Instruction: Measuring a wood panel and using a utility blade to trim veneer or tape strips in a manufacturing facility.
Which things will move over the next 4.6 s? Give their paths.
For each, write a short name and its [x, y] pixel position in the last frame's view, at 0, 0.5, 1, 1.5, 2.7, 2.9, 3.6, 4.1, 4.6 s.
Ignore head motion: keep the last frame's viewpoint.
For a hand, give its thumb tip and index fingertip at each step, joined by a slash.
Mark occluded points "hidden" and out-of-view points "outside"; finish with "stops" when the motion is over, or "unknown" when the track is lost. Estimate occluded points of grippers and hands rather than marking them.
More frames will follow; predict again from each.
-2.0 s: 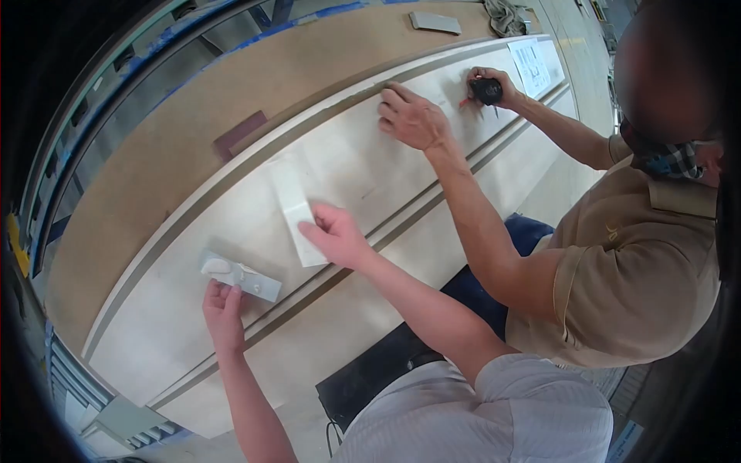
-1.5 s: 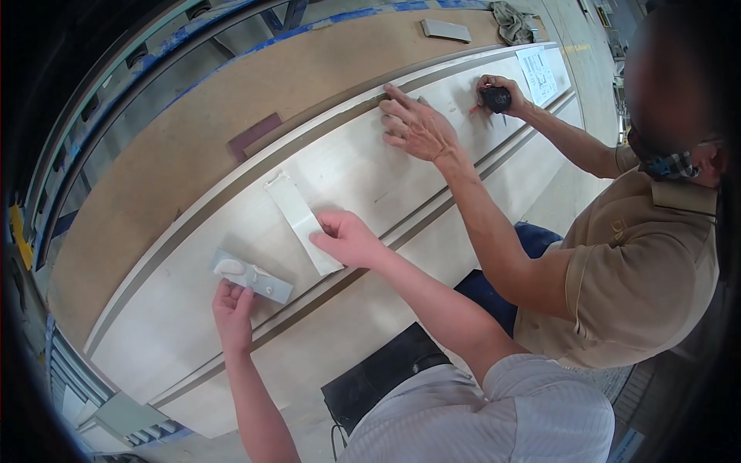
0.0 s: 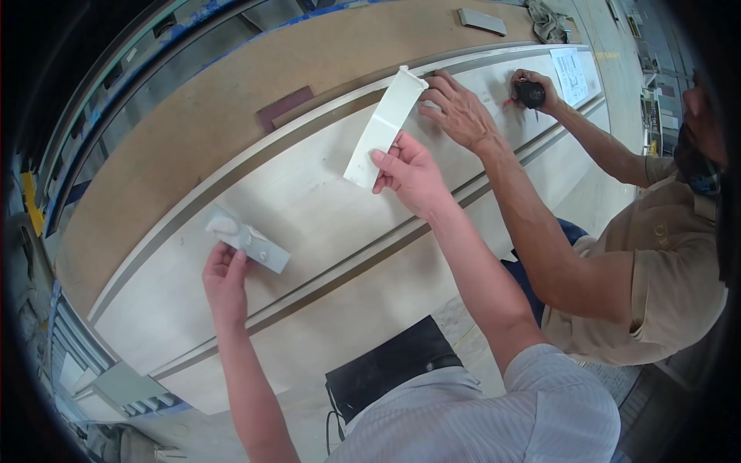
cream edge-banding strip: [383, 127] [366, 105] [482, 42] [476, 50] [465, 57] [462, 59] [468, 61] [468, 62] [469, 70]
gray plate with white putty: [248, 240] [230, 213] stops
left hand: [240, 250]/[237, 236] [323, 161]/[323, 155] [363, 59]/[351, 80] [395, 71]/[385, 68] [382, 80]/[373, 77] [382, 81]/[373, 77] [403, 83]/[385, 74] stops
right hand: [373, 151]/[370, 137] [344, 135]/[341, 123] [448, 47]/[450, 53] [456, 57]/[461, 62] [441, 61]/[438, 65] [438, 62]/[434, 66] [429, 72]/[431, 82] stops

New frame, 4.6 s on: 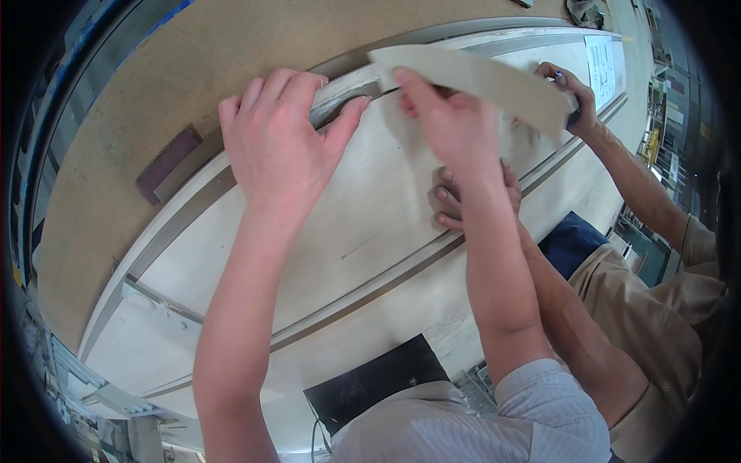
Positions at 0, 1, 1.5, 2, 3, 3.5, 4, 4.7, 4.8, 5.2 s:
cream edge-banding strip: [472, 75] [422, 102] [350, 121] [307, 147] [399, 230] outside [485, 376] [471, 235] [468, 235] [462, 236]
left hand: [351, 105]/[319, 91] [325, 125]/[290, 105] [297, 152]/[262, 117] [290, 166]/[244, 128] [263, 141]/[248, 126] [334, 105]/[300, 106] [356, 142]/[368, 86] [350, 149]/[358, 74] [391, 126]/[403, 57] [279, 186]/[288, 118]
right hand: [391, 78]/[398, 83] [358, 92]/[365, 87] [327, 103]/[338, 93] [290, 122]/[302, 113] [352, 229]/[352, 223] [350, 226]/[349, 211] [351, 232]/[349, 214] [349, 237]/[347, 225] stops

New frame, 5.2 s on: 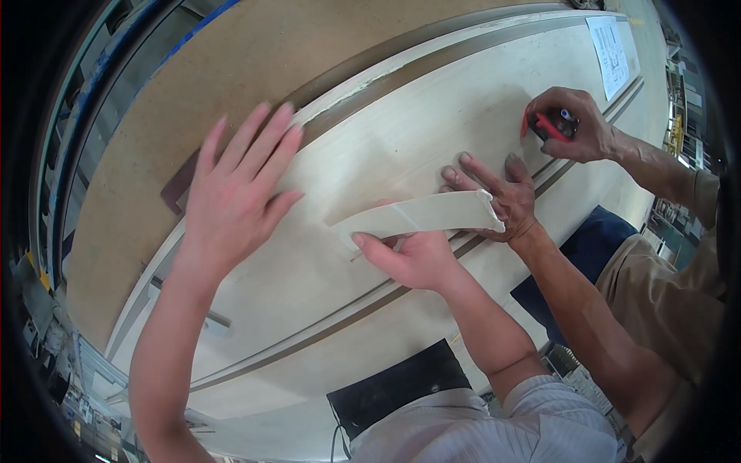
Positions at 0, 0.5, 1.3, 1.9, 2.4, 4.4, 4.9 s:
cream edge-banding strip: [415, 215] [232, 303] [219, 278] [224, 394] stops
left hand: [291, 191]/[294, 128] [327, 176]/[302, 122] [334, 406]/[332, 399] [339, 419]/[341, 414] [325, 442]/[330, 437] [189, 443]/[189, 438] [193, 440]/[195, 436]
right hand: [363, 241]/[360, 230] [363, 236]/[360, 210] [272, 200]/[281, 155] [294, 417]/[291, 410] [269, 386]/[270, 385] [202, 427]/[204, 426] [186, 427]/[185, 424]

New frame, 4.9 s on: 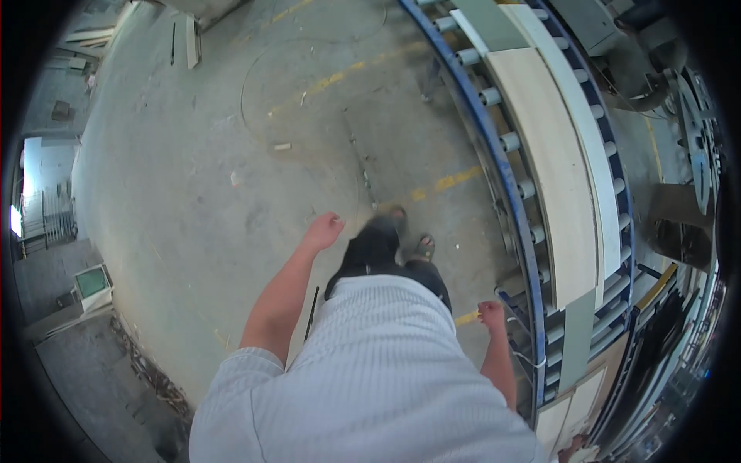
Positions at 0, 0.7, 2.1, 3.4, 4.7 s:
metal utility blade: hidden hidden [212, 139] outside outside
left hand: [345, 227]/[336, 221] [214, 253]/[219, 258] [242, 182]/[248, 187] outside outside
right hand: [477, 306]/[478, 304] [274, 119]/[281, 114] [216, 130]/[216, 132] outside/[437, 462] outside

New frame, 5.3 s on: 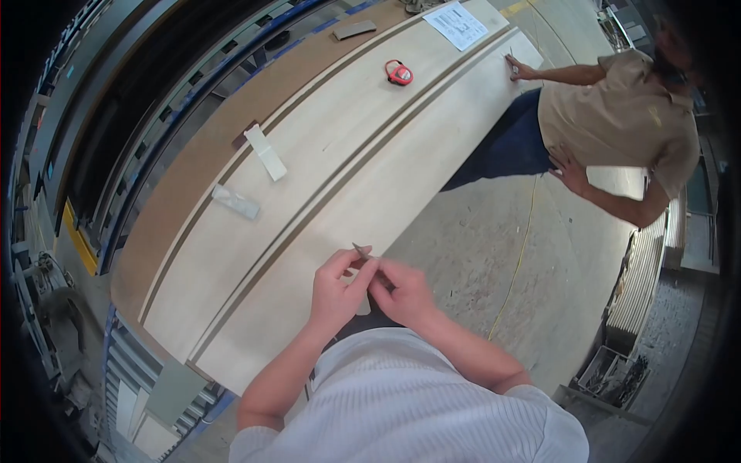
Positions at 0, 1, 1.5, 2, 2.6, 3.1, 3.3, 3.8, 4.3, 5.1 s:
metal utility blade: [364, 255] [322, 137] [308, 114] [307, 99] [314, 70] [313, 72] stops
left hand: [376, 265]/[370, 250] [324, 132]/[326, 135] [312, 111]/[311, 114] [310, 99]/[305, 103] [306, 64]/[306, 69] [308, 66]/[307, 71] [310, 67]/[307, 71] [311, 67]/[310, 69] [310, 68]/[308, 69] [305, 71]/[304, 71]
right hand: [371, 278]/[366, 261] [336, 144]/[328, 134] [312, 121]/[310, 117] [324, 97]/[324, 96] [331, 80]/[332, 77] [330, 90]/[326, 80] [329, 91]/[325, 81] [331, 91]/[327, 80] [331, 92]/[326, 83] [329, 94]/[323, 85]

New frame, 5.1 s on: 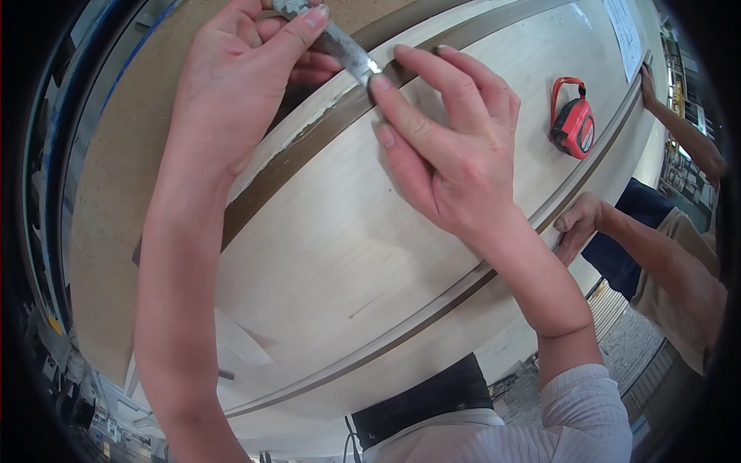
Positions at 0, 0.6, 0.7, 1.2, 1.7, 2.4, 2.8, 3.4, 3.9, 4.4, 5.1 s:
metal utility blade: [331, 38] [309, 54] [296, 61] [284, 72] [253, 94] [226, 131] [202, 156] [380, 214] [389, 107] [395, 116] [428, 102]
left hand: [313, 13]/[308, 9] [293, 25]/[286, 18] [280, 34]/[278, 26] [268, 46]/[267, 36] [239, 72]/[239, 60] [206, 107]/[211, 90] [186, 134]/[191, 119] [355, 247]/[388, 250] [342, 206]/[336, 166] [351, 209]/[343, 163] [385, 147]/[399, 80]
right hand: [396, 129]/[380, 89] [386, 141]/[361, 103] [380, 145]/[355, 108] [370, 155]/[343, 119] [350, 170]/[318, 137] [323, 198]/[286, 168] [315, 210]/[275, 179] [397, 213]/[364, 181] [405, 124]/[399, 104] [400, 130]/[404, 98] [433, 119]/[436, 83]

